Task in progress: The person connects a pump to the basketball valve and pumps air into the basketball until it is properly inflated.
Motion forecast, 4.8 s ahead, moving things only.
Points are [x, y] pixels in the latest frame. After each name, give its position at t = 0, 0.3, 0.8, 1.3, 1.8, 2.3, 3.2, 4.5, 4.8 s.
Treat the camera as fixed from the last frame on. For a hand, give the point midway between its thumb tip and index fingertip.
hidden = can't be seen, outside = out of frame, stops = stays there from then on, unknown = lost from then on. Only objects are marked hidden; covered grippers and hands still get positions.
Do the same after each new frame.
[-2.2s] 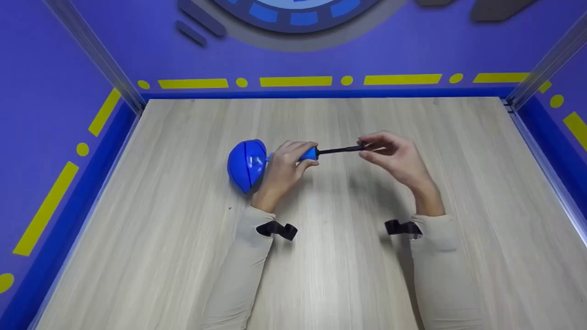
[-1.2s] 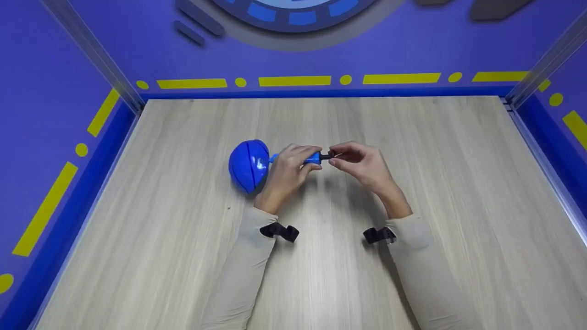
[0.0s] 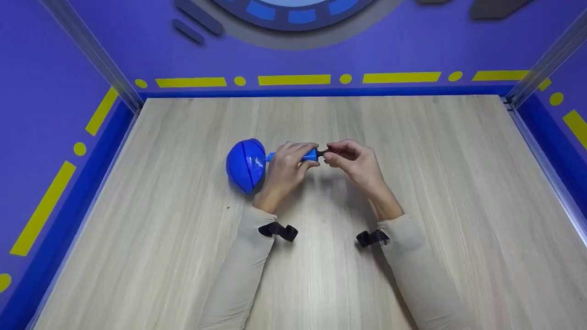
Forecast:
right hand: [331, 156] [347, 151] [359, 152] [336, 159] [371, 152] [336, 162] [361, 153] [355, 151] [333, 159]

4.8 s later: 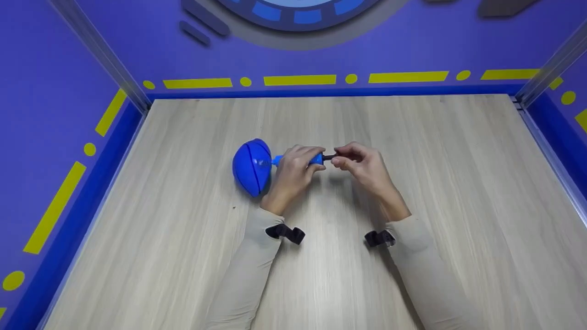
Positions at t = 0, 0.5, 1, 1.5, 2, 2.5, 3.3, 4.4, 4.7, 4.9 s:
left hand: [329, 160] [328, 159] [319, 155] [325, 158] [326, 158] [324, 155] stops
right hand: [338, 159] [355, 155] [368, 150] [338, 154] [346, 156] [363, 149] [352, 151] [348, 152] [369, 147] [362, 151]

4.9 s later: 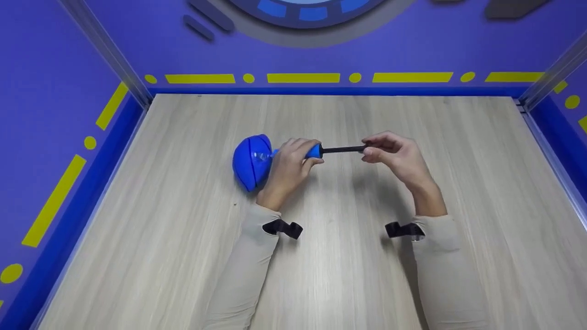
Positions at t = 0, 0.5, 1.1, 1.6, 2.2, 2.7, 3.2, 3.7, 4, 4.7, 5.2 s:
right hand: [366, 150] [341, 157] [376, 147] [342, 156] [370, 145] [347, 151] [345, 154] [370, 142] [344, 153] [371, 144] [346, 152]

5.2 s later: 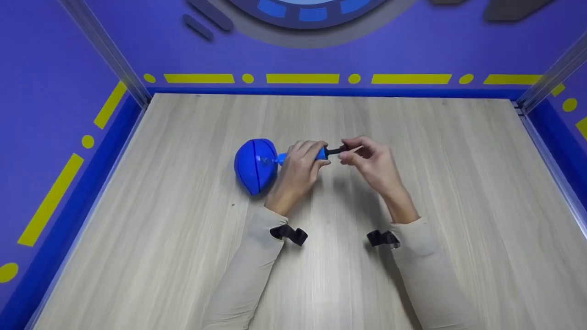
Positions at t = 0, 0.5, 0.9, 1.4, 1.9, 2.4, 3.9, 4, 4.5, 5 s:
right hand: [344, 153] [349, 152] [371, 144] [338, 156] [366, 145] [351, 152] [340, 158] [343, 157] [378, 145] [341, 156]

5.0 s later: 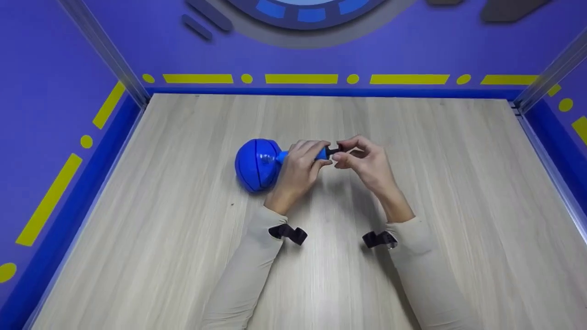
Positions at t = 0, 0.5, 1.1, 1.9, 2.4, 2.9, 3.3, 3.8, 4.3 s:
right hand: [340, 155] [359, 150] [349, 153] [376, 143] [344, 157] [363, 151] [366, 150] [342, 158] [378, 145]

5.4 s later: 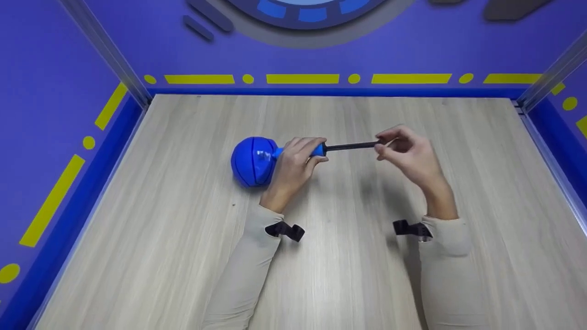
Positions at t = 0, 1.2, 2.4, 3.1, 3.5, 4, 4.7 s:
right hand: [376, 148] [370, 151] [361, 150] [345, 158] [355, 153] [364, 148] [349, 154]

